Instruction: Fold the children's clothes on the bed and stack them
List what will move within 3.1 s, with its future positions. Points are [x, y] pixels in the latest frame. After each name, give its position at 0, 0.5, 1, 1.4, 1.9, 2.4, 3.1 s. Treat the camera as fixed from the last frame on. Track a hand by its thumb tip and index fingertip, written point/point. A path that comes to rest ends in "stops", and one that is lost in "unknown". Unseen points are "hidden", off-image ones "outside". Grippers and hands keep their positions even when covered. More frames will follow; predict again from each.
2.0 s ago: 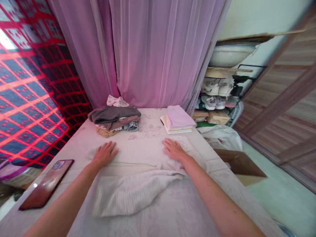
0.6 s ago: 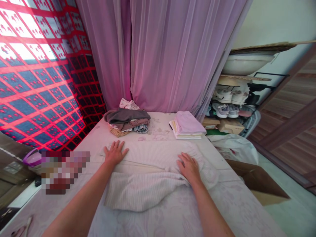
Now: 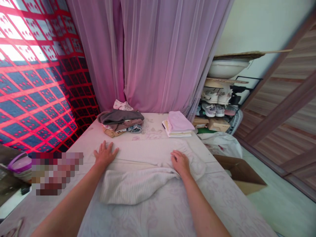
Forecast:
left hand: [117, 148]/[112, 144] [110, 151]/[105, 148] stops
right hand: [173, 157]/[170, 154] [173, 156]/[170, 154] [173, 156]/[170, 155] [174, 156]/[170, 155] [174, 156]/[170, 155] [174, 156]/[170, 155] [195, 156]/[198, 159]

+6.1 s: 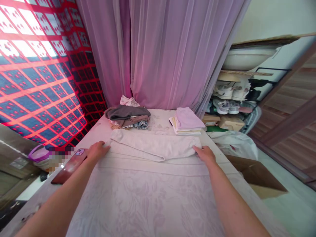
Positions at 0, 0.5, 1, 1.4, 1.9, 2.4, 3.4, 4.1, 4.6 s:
white ribbed children's pants: [156, 147] [166, 156] [166, 153] [166, 154] [167, 159] [167, 159] [163, 158] [165, 159] [161, 157]
left hand: [109, 146]/[104, 144] [109, 155]/[109, 147] [117, 146]/[119, 146] [112, 146]/[115, 144] [106, 159]/[110, 158] [104, 163]/[108, 161] [153, 170]/[154, 166] [180, 178]/[180, 178] [173, 161]/[173, 159]

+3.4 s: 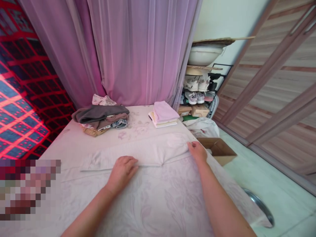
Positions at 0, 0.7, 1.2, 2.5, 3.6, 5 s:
left hand: [136, 167]/[138, 163] [162, 168]/[163, 167] [155, 154]/[155, 152] [136, 142]/[135, 143] [134, 142]/[133, 144] [97, 154]/[94, 155]
right hand: [189, 142]/[191, 143] [190, 143]/[192, 139] [172, 146]/[171, 142] [177, 135]/[177, 136] [171, 134]/[171, 136] [155, 150]/[154, 143]

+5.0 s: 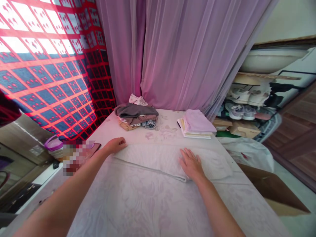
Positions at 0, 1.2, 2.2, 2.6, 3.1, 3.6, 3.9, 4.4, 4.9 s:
left hand: [127, 145]/[125, 145] [140, 158]/[140, 148] [140, 156]/[140, 148] [137, 156]/[139, 151] [140, 166]/[145, 164] [139, 166]/[145, 163] [139, 166]/[145, 163] [139, 166]/[143, 162] [117, 156]/[119, 152]
right hand: [180, 159]/[180, 151] [157, 164]/[158, 154] [163, 175]/[163, 165] [163, 175]/[163, 166] [160, 146]/[157, 143] [158, 144]/[157, 145] [157, 144]/[157, 144] [147, 160]/[147, 151] [140, 166]/[139, 159]

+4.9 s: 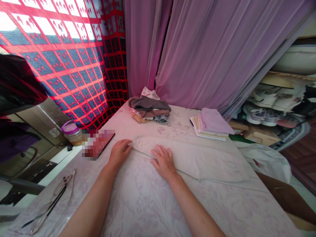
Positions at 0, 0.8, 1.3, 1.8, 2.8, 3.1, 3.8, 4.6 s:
left hand: [131, 145]/[132, 142] [130, 147]/[131, 146] [135, 147]/[137, 141] [135, 147]/[136, 141] [180, 168]/[183, 162] [189, 170]/[190, 164] [196, 171]/[195, 160] [196, 173]/[195, 169]
right hand: [152, 158]/[152, 150] [152, 156]/[149, 157] [152, 154]/[154, 145] [187, 156]/[187, 148] [200, 177]/[197, 178] [203, 182]/[199, 183] [201, 180]/[198, 180] [225, 178]/[217, 172]

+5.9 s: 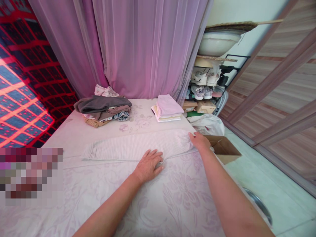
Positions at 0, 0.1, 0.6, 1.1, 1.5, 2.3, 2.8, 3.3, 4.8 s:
white ribbed children's pants: [146, 146] [145, 145] [143, 146] [143, 145] [144, 148] [144, 148] [144, 148] [144, 148] [140, 150]
left hand: [163, 168]/[163, 163] [162, 168]/[163, 163] [162, 168]/[163, 163] [161, 169]/[163, 163] [162, 170]/[163, 163] [133, 151]/[132, 144] [112, 151]/[107, 143] [112, 150]/[107, 142] [86, 149]/[89, 150]
right hand: [190, 133]/[193, 135] [186, 134]/[191, 135] [182, 136]/[186, 132] [185, 132]/[190, 131] [174, 138]/[175, 132] [165, 143]/[164, 137] [160, 142]/[160, 135] [150, 150]/[150, 143] [130, 137]/[130, 138]

